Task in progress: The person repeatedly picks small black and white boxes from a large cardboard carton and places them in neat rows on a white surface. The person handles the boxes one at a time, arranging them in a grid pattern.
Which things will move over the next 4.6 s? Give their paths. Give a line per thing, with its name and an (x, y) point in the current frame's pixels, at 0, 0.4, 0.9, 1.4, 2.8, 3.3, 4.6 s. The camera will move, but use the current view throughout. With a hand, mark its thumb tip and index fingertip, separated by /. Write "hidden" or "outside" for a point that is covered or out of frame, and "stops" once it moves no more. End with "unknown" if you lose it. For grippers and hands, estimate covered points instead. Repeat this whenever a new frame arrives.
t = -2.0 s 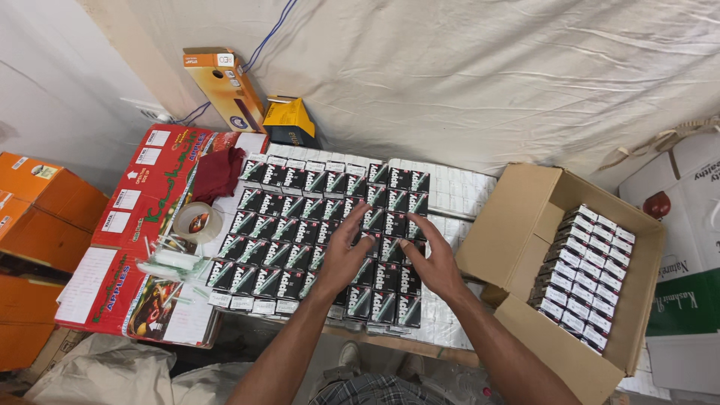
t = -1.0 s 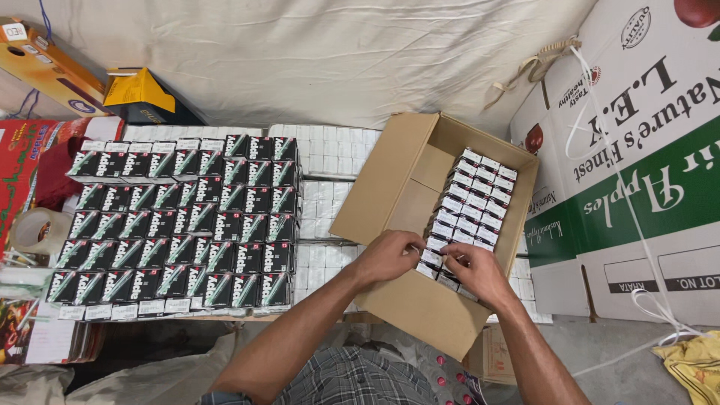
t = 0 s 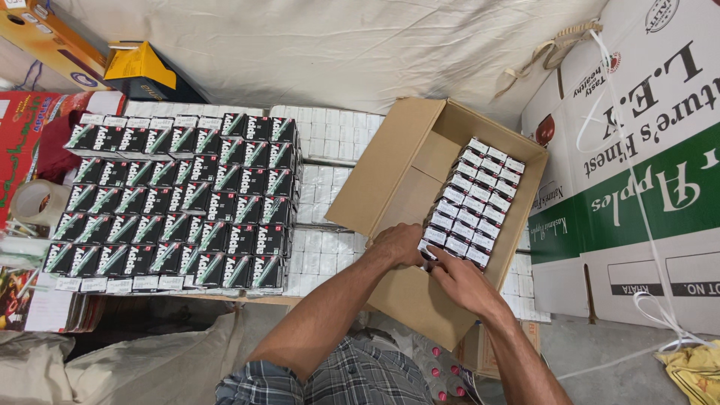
small black and white box: (428, 251) (427, 247) (426, 248) (419, 246) (192, 238) (177, 231) (185, 225)
left hand: (421, 261)/(418, 244) (422, 264)/(413, 242) (422, 261)/(411, 239) (422, 246)/(406, 199) (153, 219)/(171, 207) (130, 236)/(142, 219) (200, 239)/(208, 195)
right hand: (436, 269)/(426, 248) (433, 269)/(420, 239) (436, 259)/(428, 230) (426, 266)/(423, 233) (170, 268)/(177, 222) (162, 249)/(169, 215) (265, 251)/(271, 208)

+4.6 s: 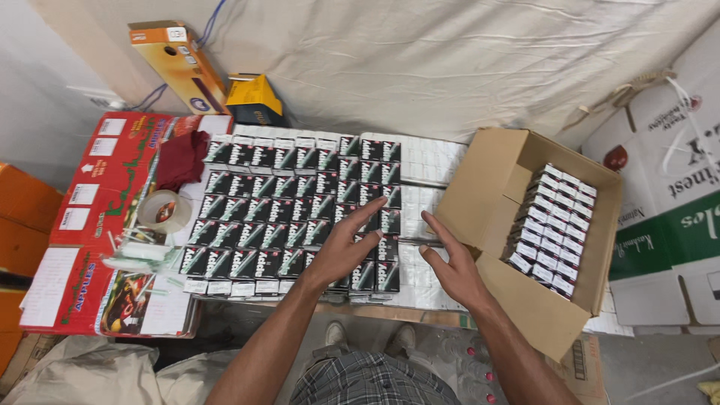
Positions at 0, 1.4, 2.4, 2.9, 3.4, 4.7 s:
small black and white box: (519, 263) (535, 262) (518, 227) (440, 248) (343, 273) (315, 258)
left hand: (377, 236)/(385, 198) (534, 265)/(526, 239) (514, 218)/(497, 197) (429, 240)/(432, 224) (328, 287)/(326, 270) (297, 265)/(308, 263)
right hand: (424, 250)/(424, 213) (550, 280)/(535, 250) (527, 250)/(541, 214) (448, 274)/(461, 234) (347, 297)/(353, 257) (348, 263)/(341, 245)

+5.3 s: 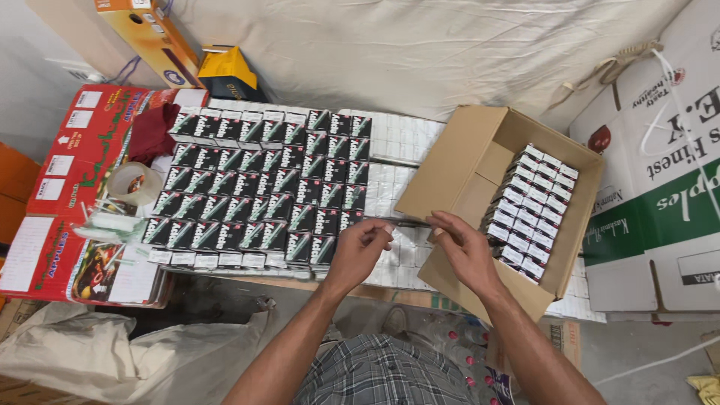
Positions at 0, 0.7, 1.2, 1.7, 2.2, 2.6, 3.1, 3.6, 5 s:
small black and white box: (496, 233) (496, 233) (495, 234) (494, 235) (509, 217) (471, 214) (367, 219) (288, 189) (310, 194)
left hand: (389, 229)/(395, 230) (503, 230)/(499, 227) (493, 238)/(490, 224) (490, 239)/(494, 225) (511, 223)/(514, 201) (475, 234)/(474, 194) (351, 242)/(346, 199) (272, 207)/(266, 186) (278, 186)/(268, 157)
right hand: (439, 235)/(433, 213) (517, 241)/(516, 224) (509, 244)/(510, 227) (505, 243)/(510, 229) (523, 221)/(524, 207) (490, 208)/(481, 191) (369, 230)/(369, 200) (276, 202)/(270, 160) (308, 179)/(305, 155)

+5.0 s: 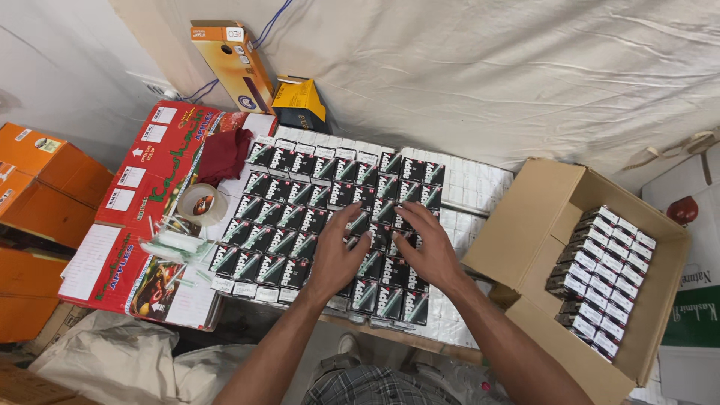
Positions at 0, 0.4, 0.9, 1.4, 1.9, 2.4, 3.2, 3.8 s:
small black and white box: (573, 286) (573, 286) (573, 286) (583, 288) (599, 278) (580, 260) (433, 243) (335, 229)
left hand: (367, 236)/(360, 205) (460, 279)/(473, 243) (581, 313)/(594, 277) (594, 314)/(605, 268) (617, 311)/(628, 260) (602, 282)/(587, 228) (415, 241)/(421, 226) (313, 240)/(319, 224)
right hand: (397, 231)/(396, 205) (488, 275)/(488, 248) (581, 304)/(583, 286) (583, 304)/(591, 286) (596, 295)/(610, 281) (612, 269)/(615, 258) (438, 272)/(453, 229) (330, 246)/(338, 214)

